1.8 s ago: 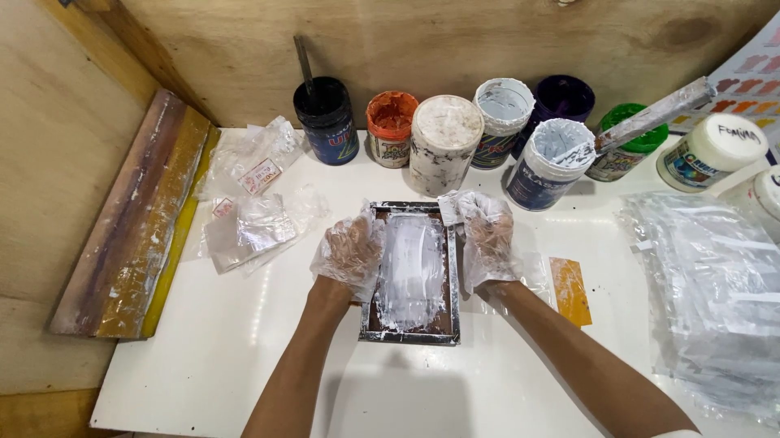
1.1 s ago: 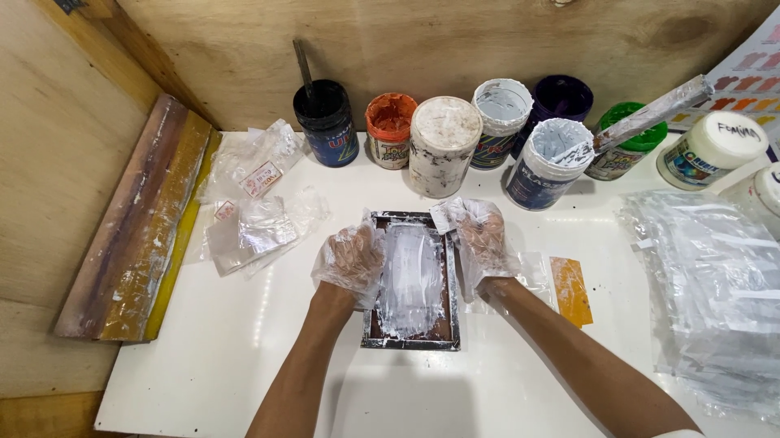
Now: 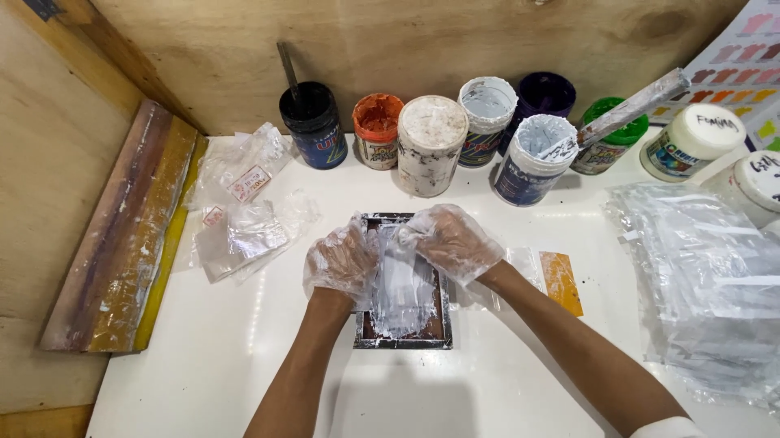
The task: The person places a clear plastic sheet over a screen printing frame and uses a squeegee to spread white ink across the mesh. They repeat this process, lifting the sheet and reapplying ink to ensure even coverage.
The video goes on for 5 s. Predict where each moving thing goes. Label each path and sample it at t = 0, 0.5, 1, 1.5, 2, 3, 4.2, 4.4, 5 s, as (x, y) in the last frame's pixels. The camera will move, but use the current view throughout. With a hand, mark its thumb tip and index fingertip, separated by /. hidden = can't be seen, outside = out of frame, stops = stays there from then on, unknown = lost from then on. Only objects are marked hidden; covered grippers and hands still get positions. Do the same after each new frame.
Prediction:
small screen printing frame: (405, 280) (405, 278) (403, 278) (401, 277) (404, 280) (401, 280) (403, 279) (399, 276) (337, 243)
small ink-covered squeegee: (408, 238) (398, 243) (398, 270) (403, 307) (416, 245) (398, 317) (461, 225) stops
left hand: (372, 235)/(362, 212) (370, 223)/(359, 209) (372, 229)/(364, 205) (373, 236)/(365, 205) (375, 233)/(364, 206) (370, 237)/(363, 212) (374, 237)/(356, 222) (362, 228)/(350, 222) (295, 206)/(279, 214)
right hand: (413, 241)/(409, 239) (406, 242)/(400, 252) (401, 268)/(394, 279) (420, 304)/(402, 320) (421, 240)/(420, 236) (424, 313)/(392, 305) (470, 221)/(476, 222) (470, 217)/(474, 223) (469, 208)/(474, 222)

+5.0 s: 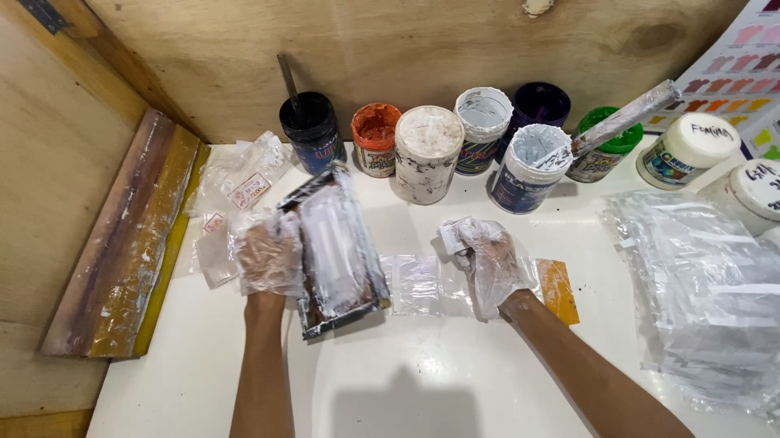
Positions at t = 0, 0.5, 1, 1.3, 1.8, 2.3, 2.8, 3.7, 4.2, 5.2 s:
small screen printing frame: (334, 252) (324, 245) (346, 255) (417, 278) (448, 282) stops
small ink-covered squeegee: (455, 237) (461, 238) (480, 231) (501, 223) (493, 222) (486, 227) (467, 237) (476, 228) (471, 208) (440, 232)
left hand: (292, 215)/(276, 222) (279, 214)/(267, 213) (307, 216)/(292, 220) (374, 243)/(363, 227) (408, 252)/(406, 231) (413, 253)/(402, 256) (421, 246)/(394, 217) (413, 240)/(408, 246) (386, 217)/(408, 219) (420, 234)/(418, 215)
right hand: (462, 218)/(467, 231) (465, 224)/(470, 235) (484, 237)/(474, 218) (506, 212)/(503, 231) (500, 218)/(502, 218) (492, 214)/(486, 219) (463, 227)/(467, 239) (485, 220)/(467, 231) (484, 208)/(479, 206) (454, 244)/(452, 231)

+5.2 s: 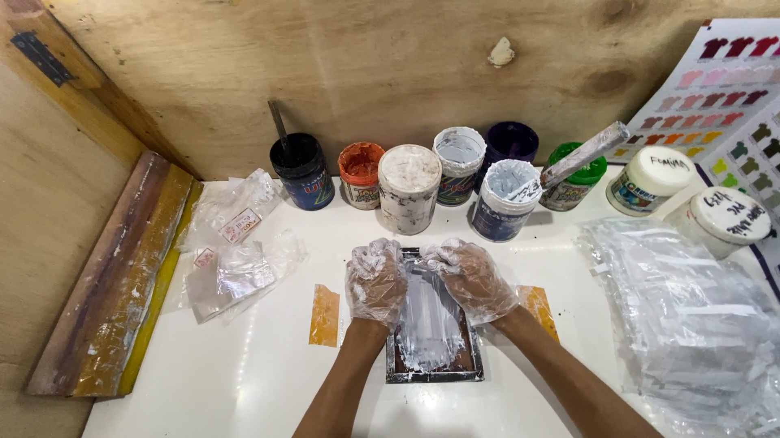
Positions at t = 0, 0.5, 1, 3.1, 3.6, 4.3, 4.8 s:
small ink-covered squeegee: (424, 262) (420, 271) (424, 305) (431, 314) (422, 305) (448, 278) (451, 260)
left hand: (403, 264)/(402, 245) (401, 260)/(398, 251) (404, 266)/(412, 262) (394, 262)/(381, 245) (396, 269)/(383, 260) (352, 267)/(367, 246) (365, 260)/(359, 250)
right hand: (437, 273)/(435, 260) (425, 285)/(424, 278) (424, 319)/(433, 324) (430, 310)/(429, 322) (425, 315)/(432, 320) (487, 302)/(456, 281) (446, 262)/(454, 253)

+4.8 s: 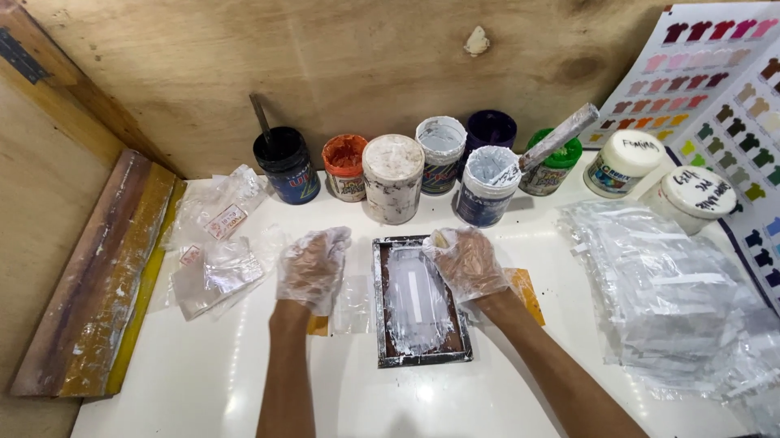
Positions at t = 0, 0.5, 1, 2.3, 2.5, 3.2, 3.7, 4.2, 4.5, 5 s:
small screen printing frame: (419, 301) (420, 301) (454, 287) (467, 309) stops
small ink-covered squeegee: (436, 245) (439, 247) (472, 233) (485, 251) (485, 258) (477, 256) (467, 264) (460, 265) (460, 279) (477, 282)
left hand: (352, 246)/(346, 237) (354, 294)/(351, 256) (346, 290)/(346, 252) (420, 262)/(410, 245) (424, 276)/(424, 269) (436, 277)/(430, 268) (412, 271)/(415, 253) (446, 286)/(430, 268) (444, 285)/(431, 266) (404, 282)/(388, 260)
right hand: (432, 246)/(439, 237) (447, 266)/(454, 255) (469, 253)/(472, 234) (487, 272)/(498, 265) (492, 276)/(495, 263) (477, 257)/(483, 247) (480, 274)/(482, 268) (467, 272)/(468, 280) (469, 285)/(468, 273) (475, 286)/(466, 287)

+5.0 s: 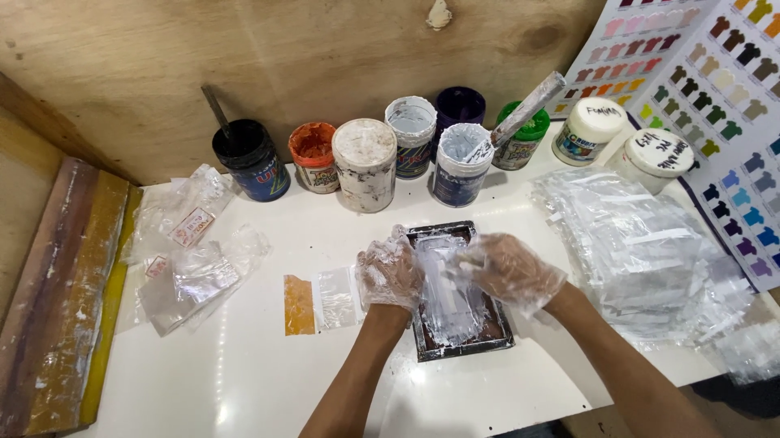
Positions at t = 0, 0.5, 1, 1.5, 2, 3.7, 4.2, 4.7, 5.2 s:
small ink-covered squeegee: (461, 264) (434, 254) (444, 273) (454, 322) (464, 255) (464, 223) (461, 223) (467, 222) (470, 219)
left hand: (386, 271)/(369, 251) (406, 274)/(393, 258) (369, 273)/(383, 248) (359, 260)/(393, 242) (366, 269)/(370, 262) (385, 264)/(386, 231) (405, 260)/(392, 232) (344, 248)/(356, 242) (394, 258)/(367, 237)
right hand: (459, 268)/(450, 271) (452, 261)/(453, 271) (450, 279)/(454, 289) (463, 312)/(458, 328) (469, 256)/(466, 261) (451, 233)/(459, 218) (476, 215)/(481, 212) (472, 245)/(485, 253) (470, 249)/(486, 254)

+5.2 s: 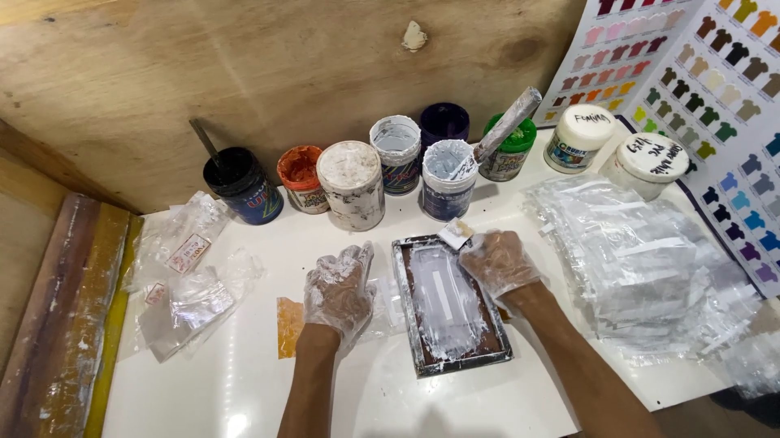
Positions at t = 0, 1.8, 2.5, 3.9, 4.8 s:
small screen printing frame: (450, 303) (430, 418) (423, 402) stops
small ink-covered squeegee: (456, 235) (349, 384) stops
small clear plastic bag: (319, 324) (319, 324) (352, 313) (319, 301) (304, 286)
left hand: (383, 277)/(358, 256) (327, 300)/(334, 258) (355, 290)/(345, 280) (329, 253)/(332, 245) (272, 236)/(278, 227)
right hand: (460, 264)/(477, 268) (387, 361)/(385, 367) (391, 295)/(392, 305) (411, 265)/(420, 266) (414, 296)/(405, 250)

